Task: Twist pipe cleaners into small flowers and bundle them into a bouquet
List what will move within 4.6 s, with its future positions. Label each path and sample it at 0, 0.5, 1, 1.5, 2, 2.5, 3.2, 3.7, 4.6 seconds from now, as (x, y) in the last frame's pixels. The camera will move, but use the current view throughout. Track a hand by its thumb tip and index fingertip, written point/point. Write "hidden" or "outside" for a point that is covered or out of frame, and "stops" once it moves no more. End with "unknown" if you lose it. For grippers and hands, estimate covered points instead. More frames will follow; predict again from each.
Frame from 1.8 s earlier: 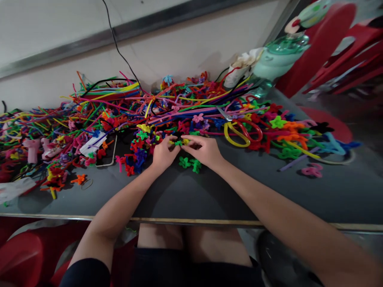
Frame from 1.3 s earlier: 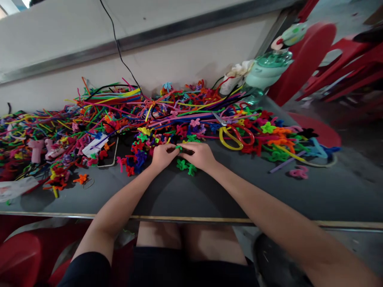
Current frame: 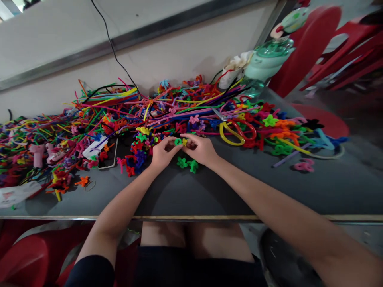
green pipe cleaner flower: (178, 142) (180, 140) (183, 143) (185, 142) (183, 143) (184, 143) (187, 140) (185, 142) (183, 143)
left hand: (182, 146)/(178, 141) (181, 145)/(178, 138) (180, 147)/(181, 141) (185, 149)/(183, 139) (182, 146)/(179, 147) (180, 145)/(181, 147) (183, 146)/(182, 149) (181, 145)/(180, 144) (180, 145)/(180, 151)

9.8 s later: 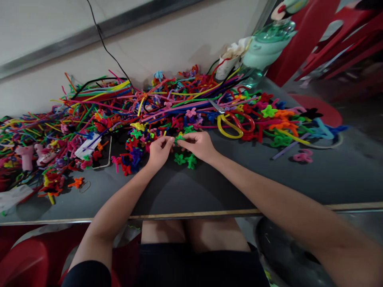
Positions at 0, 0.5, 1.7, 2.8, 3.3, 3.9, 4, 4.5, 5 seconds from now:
left hand: (174, 137)/(174, 145) (177, 138)/(176, 139) (176, 142)/(178, 143) (177, 145)/(179, 146) (173, 140)/(173, 146) (172, 139)/(173, 143) (172, 138)/(172, 139) (172, 138)/(174, 133) (174, 140)/(173, 138)
right hand: (177, 141)/(178, 144) (179, 136)/(183, 147) (179, 144)/(184, 153) (177, 141)/(186, 146) (178, 141)/(177, 143) (179, 140)/(179, 138) (176, 143)/(178, 139) (178, 139)/(176, 135) (179, 139)/(175, 139)

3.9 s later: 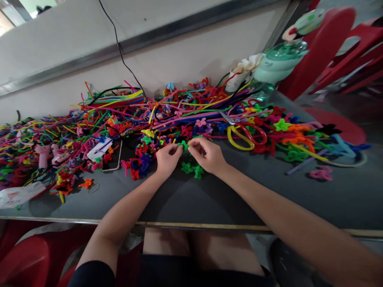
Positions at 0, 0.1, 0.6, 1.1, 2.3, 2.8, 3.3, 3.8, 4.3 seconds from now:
left hand: (182, 146)/(183, 150) (182, 145)/(182, 147) (182, 145)/(184, 141) (183, 147)/(182, 145) (183, 149)/(186, 147) (185, 150)/(183, 149) (184, 145)/(181, 145) (178, 142)/(178, 142) (187, 162)/(194, 164)
right hand: (189, 148)/(189, 146) (186, 151)/(188, 147) (188, 147)/(186, 143) (189, 148)/(185, 147) (189, 149)/(192, 154) (187, 150)/(185, 149) (185, 149)/(188, 150) (185, 153)/(186, 153) (196, 140)/(195, 148)

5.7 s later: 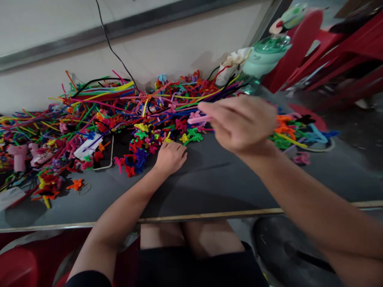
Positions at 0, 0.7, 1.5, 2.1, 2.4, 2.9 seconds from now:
pink pipe cleaner: hidden (196, 135) (208, 145) (211, 147) stops
left hand: (185, 151)/(185, 149) (173, 136)/(173, 136) (182, 142)/(181, 140) (182, 145)/(186, 137) (176, 141)/(180, 137) (182, 146)/(184, 143)

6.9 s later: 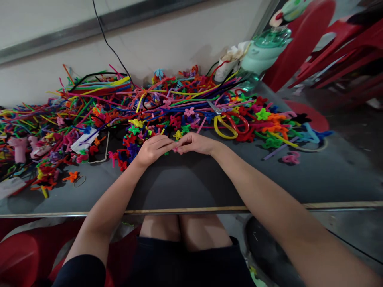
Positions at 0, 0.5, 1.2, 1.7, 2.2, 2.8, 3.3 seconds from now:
pink pipe cleaner: (189, 141) (188, 141) (187, 142) (189, 141) (181, 138) (190, 144) (187, 136)
left hand: (170, 148)/(180, 144) (167, 145)/(176, 141) (171, 140)/(169, 147) (173, 147)/(173, 149) (169, 138)/(171, 136) (171, 141)/(167, 151) (170, 135)/(170, 140)
right hand: (176, 152)/(176, 153) (174, 150)/(177, 150) (174, 146)/(179, 148) (175, 150)/(179, 150) (172, 143)/(175, 146) (174, 146)/(178, 151) (171, 139)/(175, 144)

